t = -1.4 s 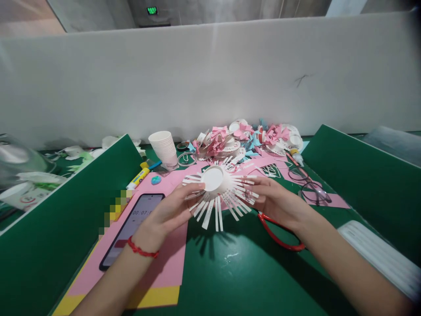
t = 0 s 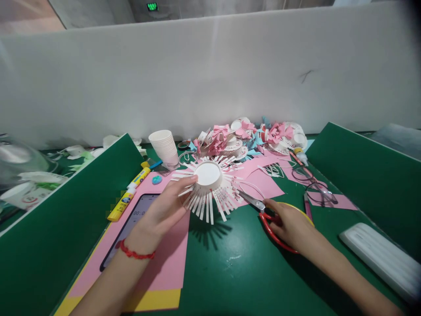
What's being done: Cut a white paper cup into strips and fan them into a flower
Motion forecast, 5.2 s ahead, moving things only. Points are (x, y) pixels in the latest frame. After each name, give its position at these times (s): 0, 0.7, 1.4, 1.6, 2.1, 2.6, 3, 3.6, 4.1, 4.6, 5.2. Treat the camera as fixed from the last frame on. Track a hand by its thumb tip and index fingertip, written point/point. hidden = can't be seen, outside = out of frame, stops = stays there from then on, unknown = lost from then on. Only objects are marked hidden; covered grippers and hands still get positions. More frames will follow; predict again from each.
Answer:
white paper cup cut into strips: (209, 178) (206, 178) (210, 182) (211, 181) (210, 182) (215, 196) (222, 222) (219, 222) (224, 229) (229, 217) (232, 218)
scissors with red and yellow handles: (268, 213) (286, 236) (285, 235) (285, 235) (285, 235) (290, 222) (279, 213) (286, 216) stops
left hand: (201, 178)/(202, 175) (194, 178)/(197, 176) (199, 182)/(200, 180) (200, 183)/(202, 179) (199, 183)/(200, 180) (212, 195)/(210, 194) (219, 223)/(214, 223) (210, 228)/(209, 216) (215, 240)/(209, 224) (213, 222)/(210, 211) (220, 225)/(218, 219)
right hand: (276, 220)/(263, 206) (270, 248)/(264, 246) (266, 247)/(266, 247) (266, 246)/(263, 246) (264, 246)/(269, 253) (272, 227)/(281, 235) (270, 214)/(269, 211) (251, 216)/(245, 214) (243, 228)/(242, 231) (245, 221)/(244, 223) (247, 213)/(249, 213)

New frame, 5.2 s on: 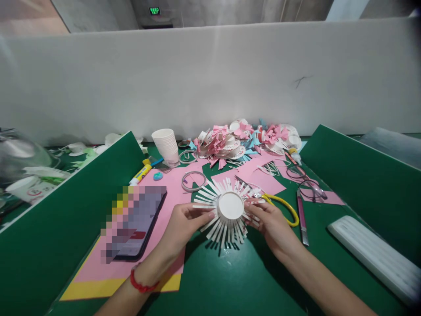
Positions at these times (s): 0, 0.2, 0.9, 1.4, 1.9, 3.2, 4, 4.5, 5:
white paper cup cut into strips: (230, 208) (235, 207) (236, 208) (234, 210) (233, 224) (210, 190) (199, 179) (201, 178) (206, 181)
scissors with red and yellow handles: (273, 200) (273, 200) (273, 200) (273, 200) (273, 200) (269, 196) (274, 222) (272, 223) (270, 222)
left hand: (218, 214)/(216, 210) (219, 217)/(217, 209) (224, 221)/(214, 211) (227, 223)/(210, 211) (220, 224)/(226, 222) (215, 194)/(212, 178) (200, 183)/(202, 166) (203, 185)/(206, 170) (207, 188)/(211, 174)
right hand: (243, 203)/(245, 205) (245, 203)/(248, 203) (242, 207)/(250, 194) (241, 209)/(248, 195) (239, 206)/(241, 196) (261, 206)/(259, 190) (270, 243)/(265, 240) (266, 240)/(261, 238) (262, 238)/(261, 238)

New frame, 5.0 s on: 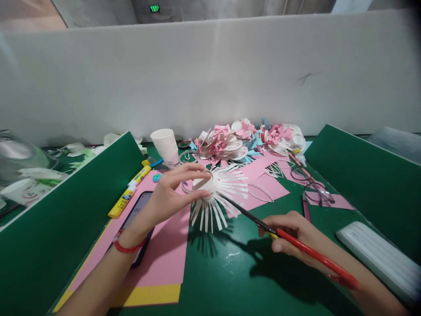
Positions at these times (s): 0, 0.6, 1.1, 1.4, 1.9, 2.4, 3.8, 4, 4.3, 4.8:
white paper cup cut into strips: (208, 186) (209, 187) (209, 186) (210, 187) (210, 186) (210, 186) (215, 204) (217, 207) (219, 208) (227, 215)
scissors with red and yellow handles: (279, 233) (279, 234) (279, 235) (279, 235) (277, 236) (278, 236) (292, 229) (291, 214) (271, 204) (282, 212)
left hand: (209, 193)/(213, 178) (207, 191)/(213, 179) (206, 191)/(213, 177) (206, 190)/(212, 178) (205, 190)/(211, 176) (207, 189)/(212, 176) (221, 207)/(225, 196) (224, 215)/(226, 201) (226, 217)/(227, 204) (229, 225)/(233, 212)
right hand: (269, 250)/(267, 247) (265, 251)/(263, 246) (266, 250)/(262, 247) (264, 249)/(261, 245) (270, 256)/(260, 244) (263, 250)/(262, 247) (283, 240)/(280, 229) (291, 217)/(282, 203) (267, 210)/(260, 206) (244, 230)/(235, 229)

